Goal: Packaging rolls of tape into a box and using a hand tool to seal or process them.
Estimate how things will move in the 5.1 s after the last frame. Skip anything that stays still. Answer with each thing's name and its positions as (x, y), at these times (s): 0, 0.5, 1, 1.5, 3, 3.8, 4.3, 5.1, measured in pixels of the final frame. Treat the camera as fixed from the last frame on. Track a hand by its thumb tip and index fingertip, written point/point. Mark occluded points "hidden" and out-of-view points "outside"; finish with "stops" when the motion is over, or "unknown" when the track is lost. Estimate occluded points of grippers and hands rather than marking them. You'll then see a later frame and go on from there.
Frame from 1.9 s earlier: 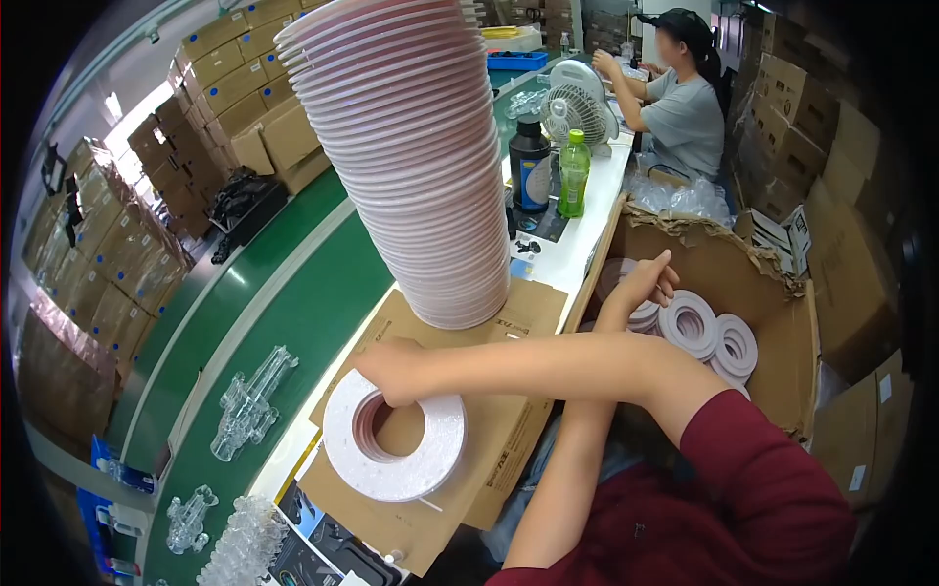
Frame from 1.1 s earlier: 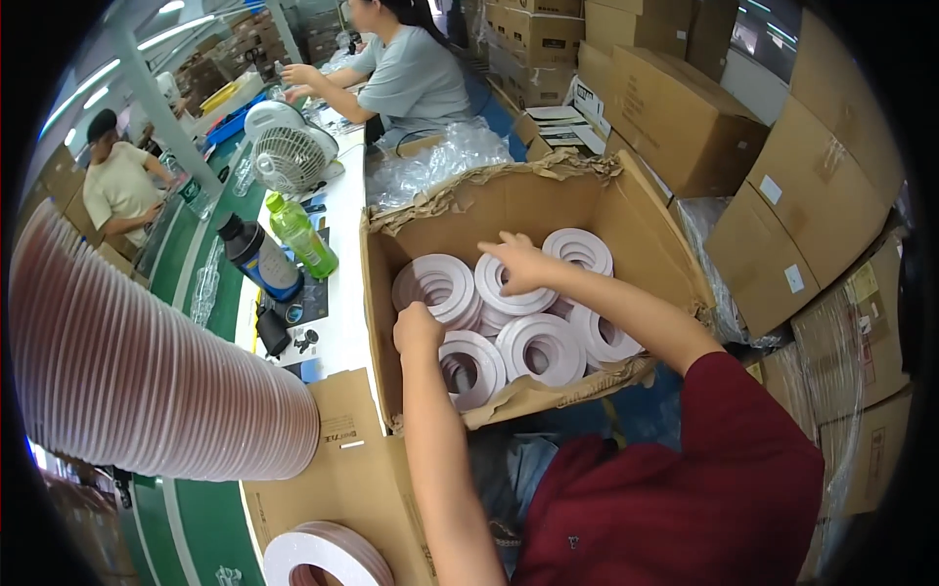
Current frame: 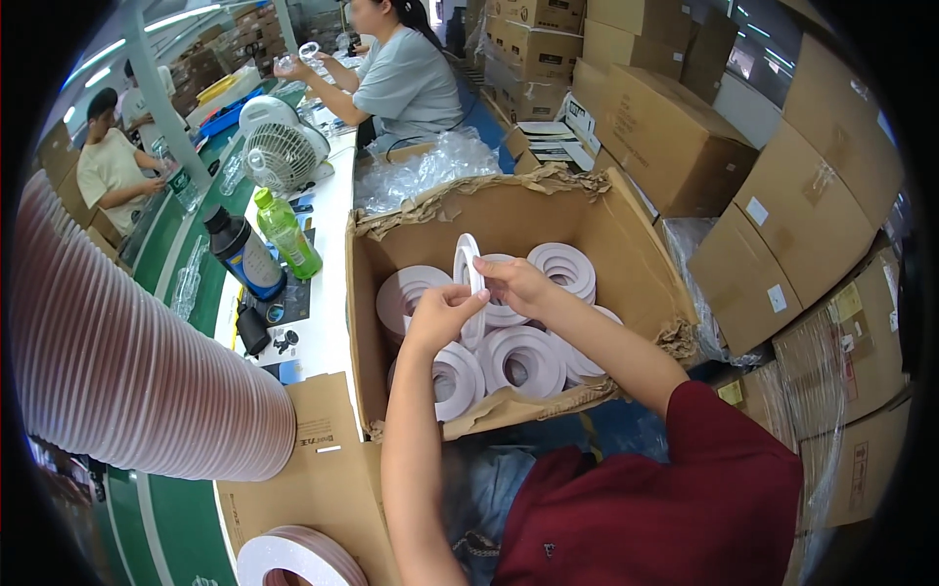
white flat ring: (474, 289) (500, 245) (508, 217) (521, 213) (506, 207) (468, 249) (469, 267) (486, 303)
white flat ring: (465, 290) (433, 289) (420, 281) (422, 275) (437, 294) (435, 289) (435, 306) (442, 247)
left hand: (485, 296)/(482, 304) (392, 274)/(423, 278) (382, 270)/(412, 272) (435, 278)/(433, 279) (438, 298)/(428, 305) (438, 287)/(430, 292) (440, 293)/(435, 296) (433, 289)/(434, 274)
right hand: (477, 258)/(477, 277) (516, 233)/(500, 240) (525, 221)/(507, 225) (538, 215)/(516, 213) (497, 243)/(498, 242) (490, 280)/(491, 273) (495, 292)/(490, 288) (484, 294)/(476, 295)

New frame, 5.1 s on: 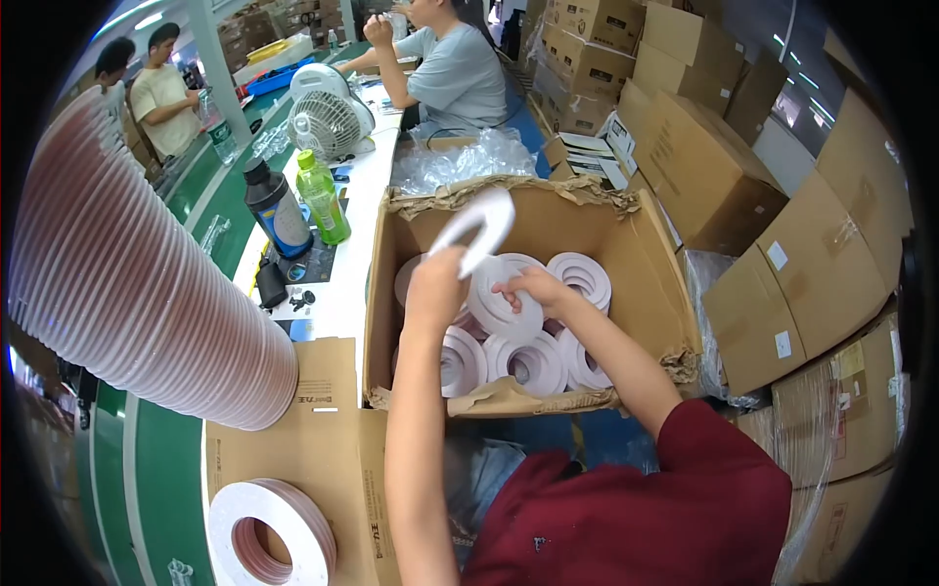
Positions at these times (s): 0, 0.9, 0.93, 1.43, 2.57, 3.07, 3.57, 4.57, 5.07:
white flat ring: (505, 297) (511, 291) (513, 285) (517, 239) (239, 419) (281, 521) (277, 530) hidden hidden
white flat ring: (472, 234) (465, 232) (452, 216) (427, 263) (239, 428) (284, 524) (279, 534) hidden hidden
left hand: (456, 273)/(460, 259) (459, 269)/(458, 260) (459, 268)/(458, 260) (426, 241)/(431, 258) (394, 247)/(431, 218) (441, 223)/(472, 232) (417, 248)/(419, 244) (524, 276)/(520, 237) (472, 289)/(464, 280)
right hand: (504, 288)/(496, 288) (508, 286)/(504, 290) (508, 282)/(504, 286) (546, 236)/(524, 233) (263, 360)/(226, 283) (257, 496)/(225, 461) (448, 269)/(431, 230) (602, 217)/(566, 210) (651, 215)/(592, 177)

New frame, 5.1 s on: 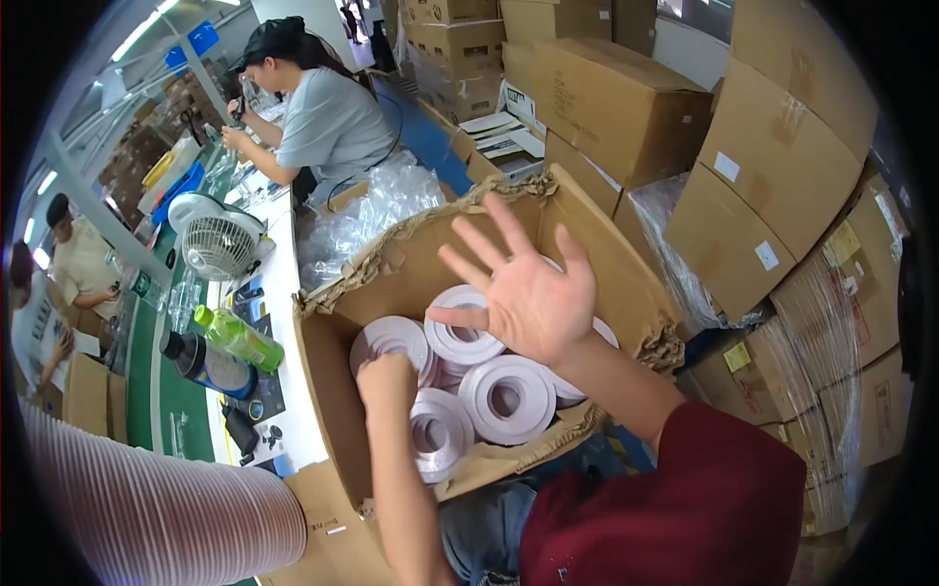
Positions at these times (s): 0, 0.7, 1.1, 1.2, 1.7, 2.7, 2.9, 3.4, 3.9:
left hand: (431, 348)/(421, 341) (435, 334)/(448, 344) (326, 414)/(341, 408) (328, 407)/(343, 407) unknown
right hand: (581, 221)/(500, 197) (548, 251)/(476, 230) (540, 314)/(466, 335) (537, 317)/(465, 339) (485, 342)/(433, 386) (490, 348)/(426, 389) (491, 345)/(427, 390) (495, 341)/(428, 383) (491, 337)/(455, 359)

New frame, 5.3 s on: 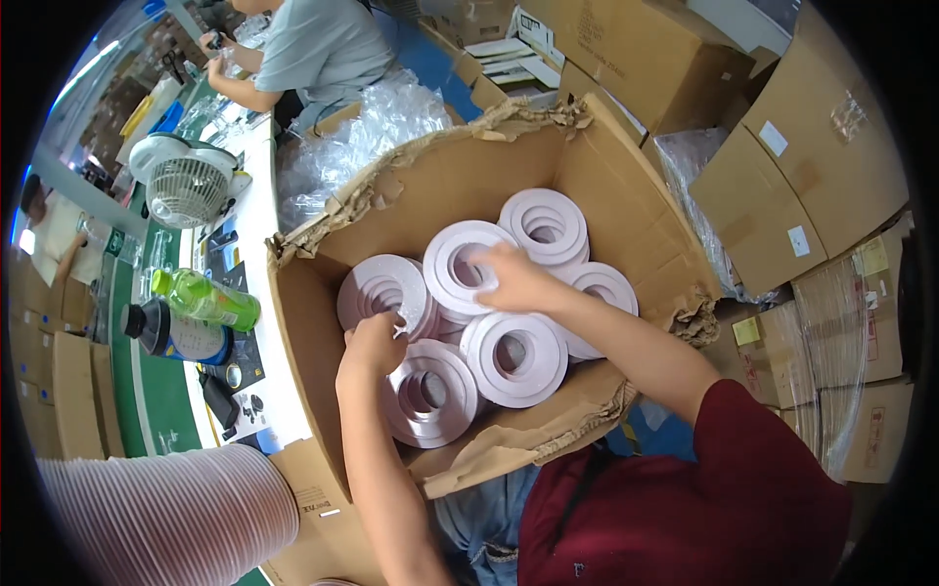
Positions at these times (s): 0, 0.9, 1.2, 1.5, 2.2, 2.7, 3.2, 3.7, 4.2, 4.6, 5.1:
white flat ring: (471, 267) (447, 256) (425, 288) (437, 275) (456, 249) (461, 220) (468, 259) (470, 228) (470, 217) (465, 200) (471, 181)
white flat ring: hidden (442, 257) (419, 286) (390, 285) (374, 300) (374, 312) (377, 313) (377, 308) (373, 310) (375, 299) (376, 297)
left hand: (396, 339)/(396, 317) (439, 291)/(430, 277) (435, 294)/(435, 299) (365, 271)/(395, 278) (392, 295)/(390, 290) (384, 297)/(365, 273) (387, 298)/(364, 273) (386, 317)/(352, 264) (384, 309)/(390, 307) (357, 302)/(372, 293) (384, 298)/(389, 283)
right hand: (477, 302)/(470, 263) (442, 230)/(445, 251) (428, 239)/(423, 262) (448, 220)/(442, 244) (467, 201)/(453, 219) (459, 227)/(464, 231) (449, 251)/(454, 211) (461, 217)/(468, 182) (470, 211)/(468, 199) (462, 216)/(463, 208) (489, 191)/(473, 181)

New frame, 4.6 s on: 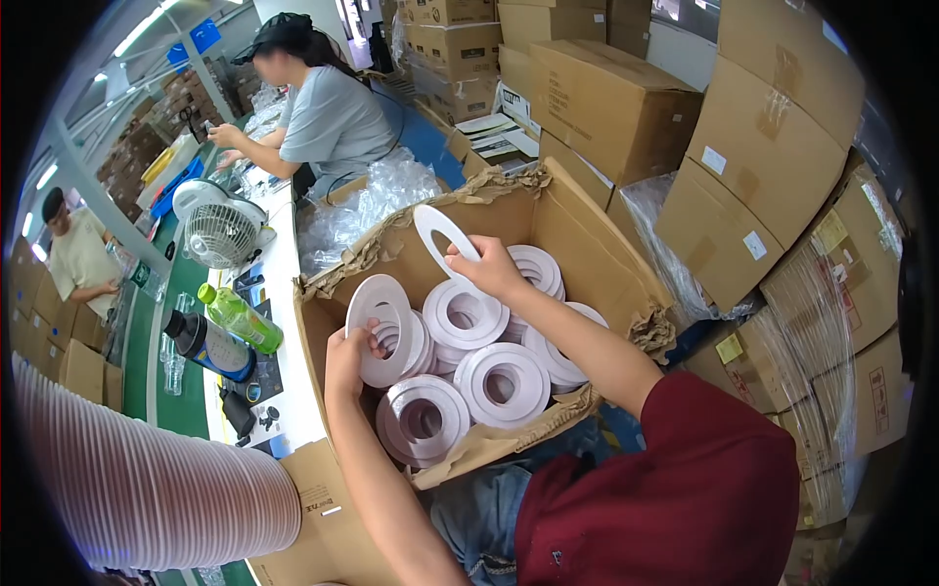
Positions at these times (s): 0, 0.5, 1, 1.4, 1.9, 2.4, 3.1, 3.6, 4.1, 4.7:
white flat ring: (450, 248) (453, 228) (480, 205) (459, 222) (429, 263) (419, 301) (423, 300) (432, 317) (456, 321) (448, 322)
white flat ring: (380, 330) (381, 327) (382, 319) (396, 327) (396, 328) (398, 345) (388, 345) (391, 366) (403, 299) (388, 267)
left hand: (366, 331)/(378, 325) (388, 327)/(392, 318) (393, 333)/(385, 322) (402, 332)/(392, 324) (402, 334)/(389, 332) (400, 344)/(393, 339) (390, 337)/(378, 341) (390, 351)/(378, 351) (411, 319)/(402, 309) (398, 291)/(383, 284)
right hand: (449, 261)/(450, 256) (466, 237)/(455, 232) (479, 218)/(483, 218) (450, 279)/(459, 272) (455, 279)/(464, 273) (445, 303)/(443, 293) (454, 318)/(454, 315) (459, 326)/(456, 317) (448, 313)/(448, 311) (438, 320)/(442, 319)

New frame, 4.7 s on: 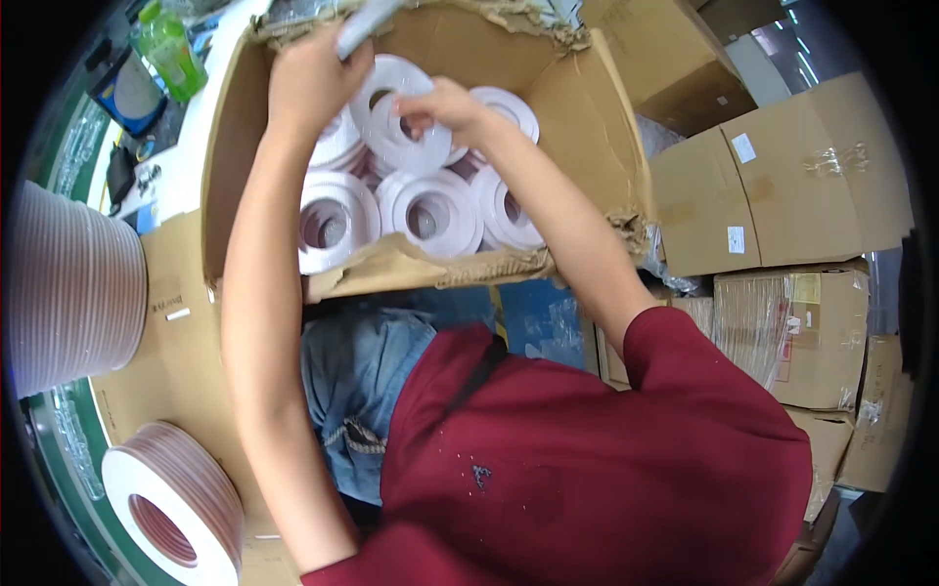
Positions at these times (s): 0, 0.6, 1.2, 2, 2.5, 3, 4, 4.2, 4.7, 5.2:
white flat ring: (402, 116) (406, 64) (462, 25) (429, 59) (399, 125) (395, 97) outside (56, 191) (173, 479) (177, 477)
white flat ring: (370, 21) (368, 45) (318, 104) (325, 34) (337, 85) (273, 71) outside (58, 199) (177, 480) (181, 478)
left hand: (367, 49)/(353, 38) (358, 82)/(351, 63) (323, 105)/(313, 108) (322, 69)/(305, 70) (343, 101)/(331, 91) (284, 56)/(286, 75) (253, 35)/(320, 20) (222, 78)/(259, 50) (266, 26)/(309, 36) (276, 31)/(322, 37)
right hand: (392, 108)/(396, 111) (388, 85)/(389, 91) (441, 63)/(442, 62) (424, 86)/(423, 88) (391, 111)/(392, 111) (414, 94)/(406, 102) outside unknown

